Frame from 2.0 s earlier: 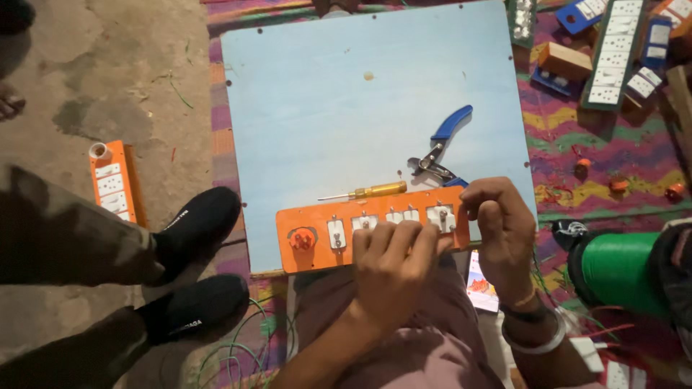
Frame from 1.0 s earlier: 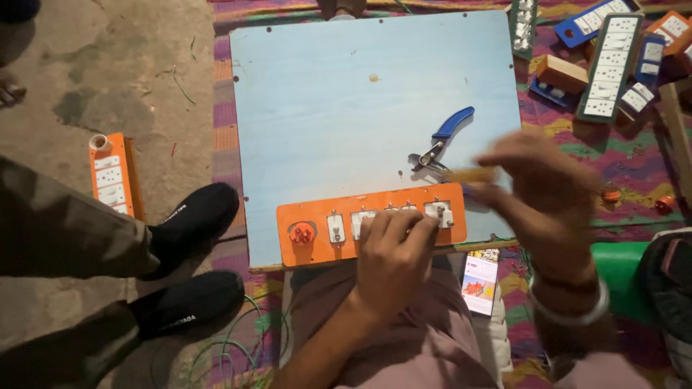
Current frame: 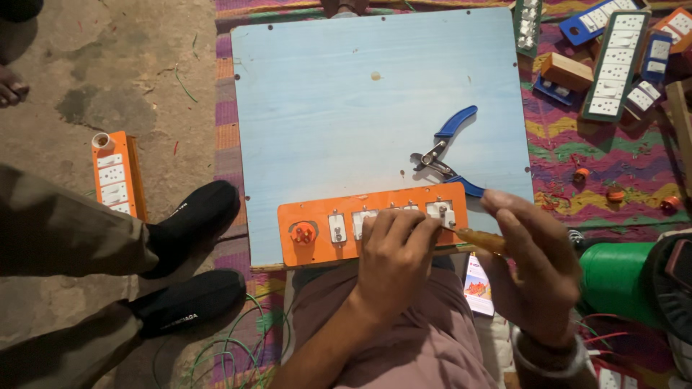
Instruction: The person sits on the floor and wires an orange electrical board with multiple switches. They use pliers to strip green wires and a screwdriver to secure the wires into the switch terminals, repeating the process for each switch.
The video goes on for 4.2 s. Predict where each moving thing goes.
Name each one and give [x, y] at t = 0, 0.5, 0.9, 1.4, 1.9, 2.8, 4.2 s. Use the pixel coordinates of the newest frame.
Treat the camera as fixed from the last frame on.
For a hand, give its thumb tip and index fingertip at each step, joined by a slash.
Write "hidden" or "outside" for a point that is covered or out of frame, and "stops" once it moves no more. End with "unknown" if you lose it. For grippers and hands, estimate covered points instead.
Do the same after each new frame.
yellow-handled screwdriver: [481, 240] [464, 226] [463, 237] [413, 147] [395, 185] stops
blue-handled wire stripping pliers: [441, 156] [441, 156] [441, 156] [441, 156] [461, 159] [430, 276] [445, 302]
long green wire: [244, 340] [244, 341] [241, 342] [240, 348] [240, 343] [230, 354] [229, 353]
left hand: [438, 229]/[438, 220] [434, 230]/[437, 219] [437, 231]/[438, 218] [407, 252]/[401, 226] [385, 271]/[406, 240] [394, 263]/[403, 234] [420, 293]/[405, 281]
right hand: [477, 238]/[501, 209] [471, 233]/[481, 215] [461, 230]/[479, 231] [442, 145]/[454, 125] [474, 187]/[456, 145] [440, 306]/[418, 259] [443, 337]/[428, 281]

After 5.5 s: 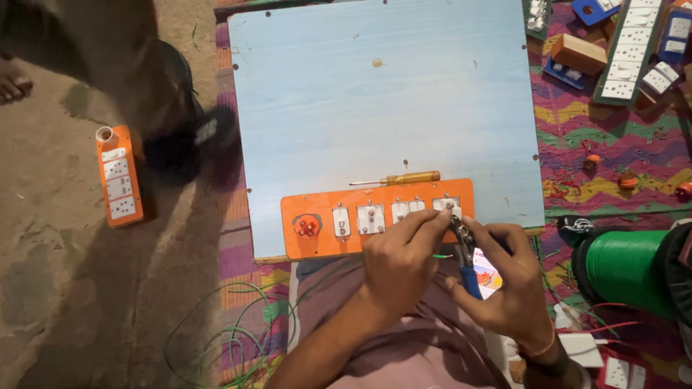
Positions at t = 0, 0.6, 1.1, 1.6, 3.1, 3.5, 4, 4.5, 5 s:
blue-handled wire stripping pliers: [465, 254] [469, 253] [605, 291] [480, 162] stops
orange switch panel with exposed terminals: [378, 219] [378, 219] [378, 219] [378, 219] [364, 209] stops
left hand: [441, 226]/[446, 210] [443, 229]/[444, 212] [447, 221]/[443, 212] [433, 241]/[430, 229] [408, 220]/[394, 229] [409, 223]/[401, 212] [408, 220]/[398, 222] [399, 229]/[396, 203] [394, 229]/[395, 204]
right hand: [452, 281]/[468, 220] [465, 278]/[470, 221] [523, 233]/[555, 202] [457, 199]/[455, 187] [418, 218]/[419, 214] [421, 218]/[422, 215] [422, 218]/[422, 215] [415, 220]/[418, 217] [410, 220]/[415, 221]

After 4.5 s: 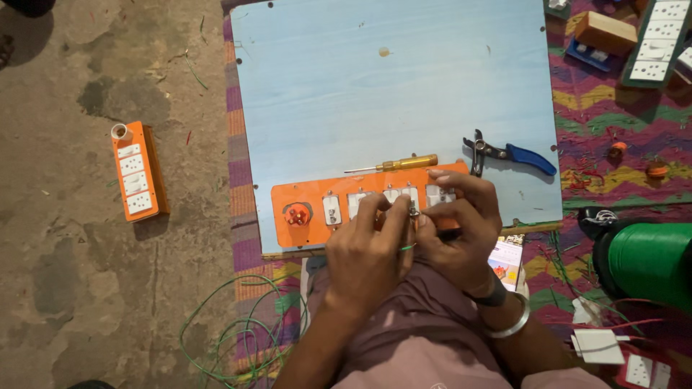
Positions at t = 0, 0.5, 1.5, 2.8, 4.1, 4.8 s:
left hand: [408, 224]/[405, 198] [403, 224]/[403, 198] [407, 236]/[410, 208] [408, 241]/[397, 230] [394, 220]/[393, 205] [396, 225]/[394, 210]

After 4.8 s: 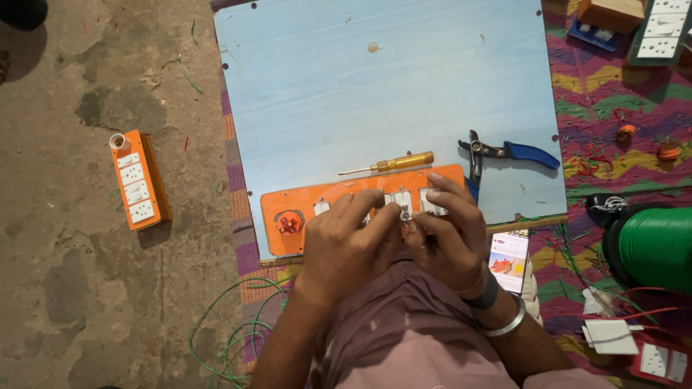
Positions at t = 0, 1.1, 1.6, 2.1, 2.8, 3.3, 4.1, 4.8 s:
yellow-handled screwdriver: [391, 163] [391, 163] [391, 163] [391, 163] [392, 163] [461, 157] [482, 211] [432, 225]
long green wire: [247, 328] [244, 332] [243, 332] [242, 334] [240, 314] [235, 319] [239, 341] [236, 342]
left hand: [396, 224]/[393, 209] [409, 224]/[398, 209] [409, 228]/[404, 209] [404, 230]/[407, 209] [411, 212]/[412, 203] [424, 211]/[403, 221] [407, 232]/[408, 216] [411, 231]/[410, 217]
right hand: [414, 216]/[420, 214] [424, 211]/[427, 206] [425, 212]/[428, 207] [426, 215]/[431, 206] [410, 164]/[415, 143] [476, 150]/[482, 119] [485, 208]/[522, 174] [459, 242]/[463, 223]

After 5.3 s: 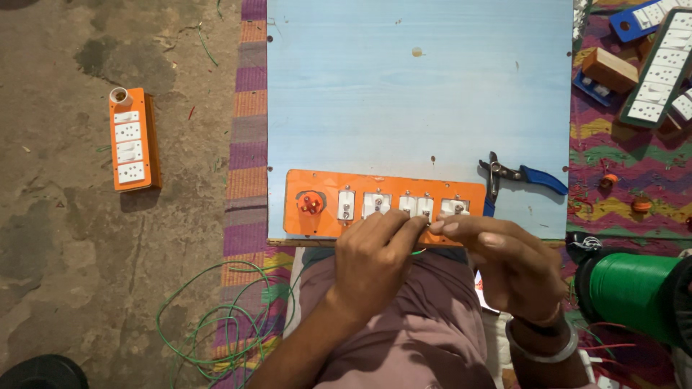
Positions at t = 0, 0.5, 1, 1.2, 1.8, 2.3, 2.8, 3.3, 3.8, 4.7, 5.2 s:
yellow-handled screwdriver: [443, 227] [447, 235] [455, 239] [458, 227] [473, 227] [446, 229] [441, 228] [445, 230] [444, 227] [452, 228] [445, 231]
right hand: [476, 245]/[488, 228] [452, 249]/[461, 238] [445, 230]/[475, 228] [471, 228]/[478, 191] [480, 237]/[494, 193] [488, 243]/[482, 220] [475, 250]/[461, 217] [475, 249]/[460, 218] [475, 245]/[466, 214] [479, 244]/[487, 212] [461, 236]/[455, 235]

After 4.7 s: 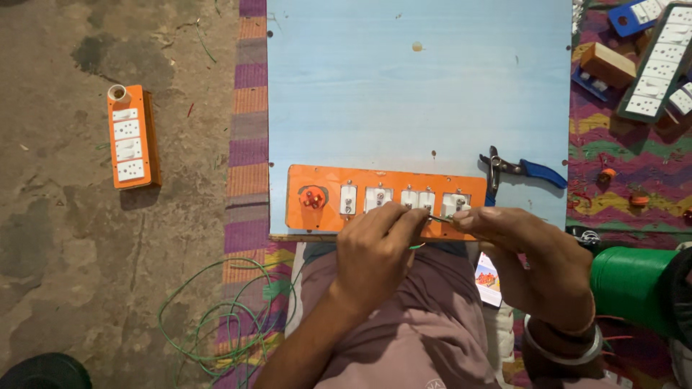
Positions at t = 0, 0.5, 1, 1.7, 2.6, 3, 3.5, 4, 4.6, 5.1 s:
yellow-handled screwdriver: [454, 221] [447, 224] [474, 240] [426, 120] stops
orange switch panel with exposed terminals: [386, 202] [386, 202] [388, 200] [389, 202] [398, 204] [402, 201] [405, 207] stops
left hand: [422, 224]/[422, 212] [416, 226]/[422, 212] [422, 221]/[424, 212] [402, 246]/[403, 240] [376, 249]/[379, 233] [387, 240]/[384, 226] [398, 244]/[401, 227] [390, 243]/[399, 223] [395, 252]/[405, 223] [393, 249]/[402, 227]
right hand: [480, 237]/[488, 206] [463, 230]/[456, 229] [458, 221]/[470, 218] [431, 241]/[432, 225] [433, 230]/[444, 221] [420, 217]/[439, 202] [425, 216]/[439, 219] [432, 221]/[437, 215] stops

